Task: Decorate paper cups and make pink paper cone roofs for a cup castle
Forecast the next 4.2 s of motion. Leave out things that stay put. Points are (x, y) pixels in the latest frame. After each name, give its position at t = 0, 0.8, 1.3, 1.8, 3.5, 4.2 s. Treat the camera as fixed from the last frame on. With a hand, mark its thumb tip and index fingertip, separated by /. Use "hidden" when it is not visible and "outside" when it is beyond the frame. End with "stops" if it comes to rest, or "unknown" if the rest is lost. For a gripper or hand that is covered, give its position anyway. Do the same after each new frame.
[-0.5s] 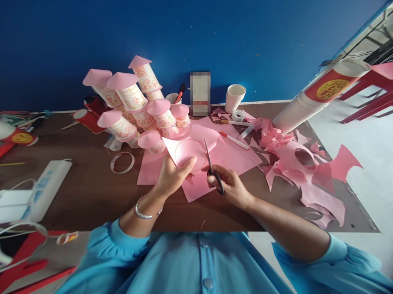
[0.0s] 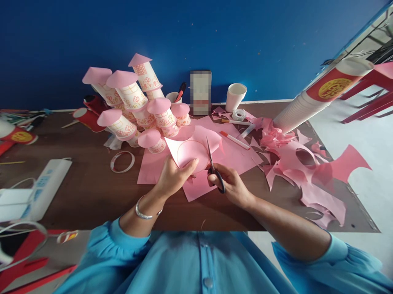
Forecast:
pink paper with traced circle: (192, 155) (191, 155) (189, 154) (189, 155) (185, 153) (183, 151)
left hand: (199, 159)/(196, 159) (197, 160)/(194, 163) (196, 159)/(192, 162) (195, 159)/(191, 160) (192, 157)/(188, 151) (189, 154)/(185, 144)
right hand: (207, 175)/(203, 172) (206, 176)/(203, 173) (206, 177)/(202, 173) (207, 176)/(202, 175) (206, 175)/(204, 178) (206, 176)/(207, 182)

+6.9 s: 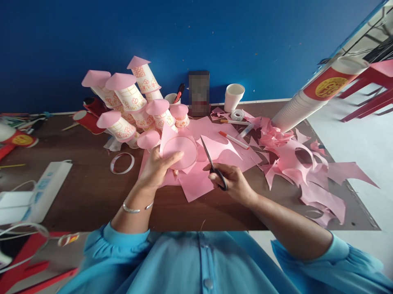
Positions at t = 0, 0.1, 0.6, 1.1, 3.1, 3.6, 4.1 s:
black-handled scissors: (211, 163) (212, 162) (218, 158) (224, 152) (210, 163) stops
pink paper with traced circle: (176, 148) (176, 148) (188, 154) (191, 158) hidden hidden hidden
right hand: (207, 174)/(205, 176) (207, 173)/(205, 171) (210, 167)/(209, 165) (213, 163)/(222, 155) (201, 176)/(208, 177) (202, 176)/(204, 174) (202, 177)/(202, 172)

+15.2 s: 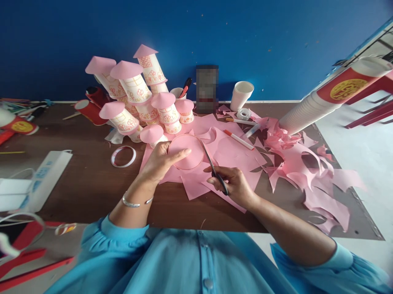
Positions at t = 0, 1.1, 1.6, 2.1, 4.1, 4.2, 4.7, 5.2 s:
black-handled scissors: (212, 166) (212, 166) (212, 166) (212, 166) (230, 154) (229, 154) (219, 160) (224, 158)
pink paper with traced circle: (186, 152) (184, 149) (186, 152) (185, 151) (208, 161) (207, 161) (200, 173) (210, 179)
right hand: (205, 180)/(202, 175) (206, 178)/(204, 176) (205, 179)/(203, 175) (206, 178)/(204, 177) (216, 166)/(221, 159) (216, 166)/(221, 159) (207, 175)/(211, 166) (213, 169)/(215, 159)

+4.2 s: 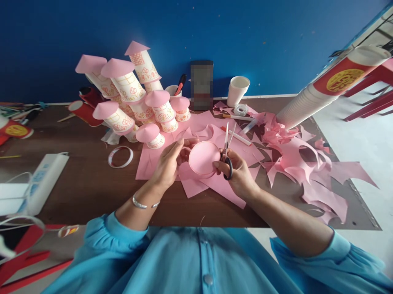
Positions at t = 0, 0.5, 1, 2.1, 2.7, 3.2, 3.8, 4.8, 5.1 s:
black-handled scissors: (226, 150) (216, 157) (221, 155) (212, 161) stops
pink paper with traced circle: (204, 158) (198, 170) (208, 177) (191, 149) stops
left hand: (187, 139)/(196, 143) (205, 162)/(203, 162) (210, 179)/(211, 176) (196, 148)/(197, 153) (194, 149)/(195, 154) (196, 148)/(199, 154) (198, 150)/(201, 154) (198, 150)/(202, 156) (196, 148)/(200, 153)
right hand: (213, 163)/(218, 156) (204, 172)/(208, 163) (209, 167)/(212, 156) (203, 172)/(203, 167) (203, 169)/(205, 168) (203, 170)/(206, 173) (203, 170)/(205, 171) (203, 169)/(206, 170) (204, 168)/(206, 167)

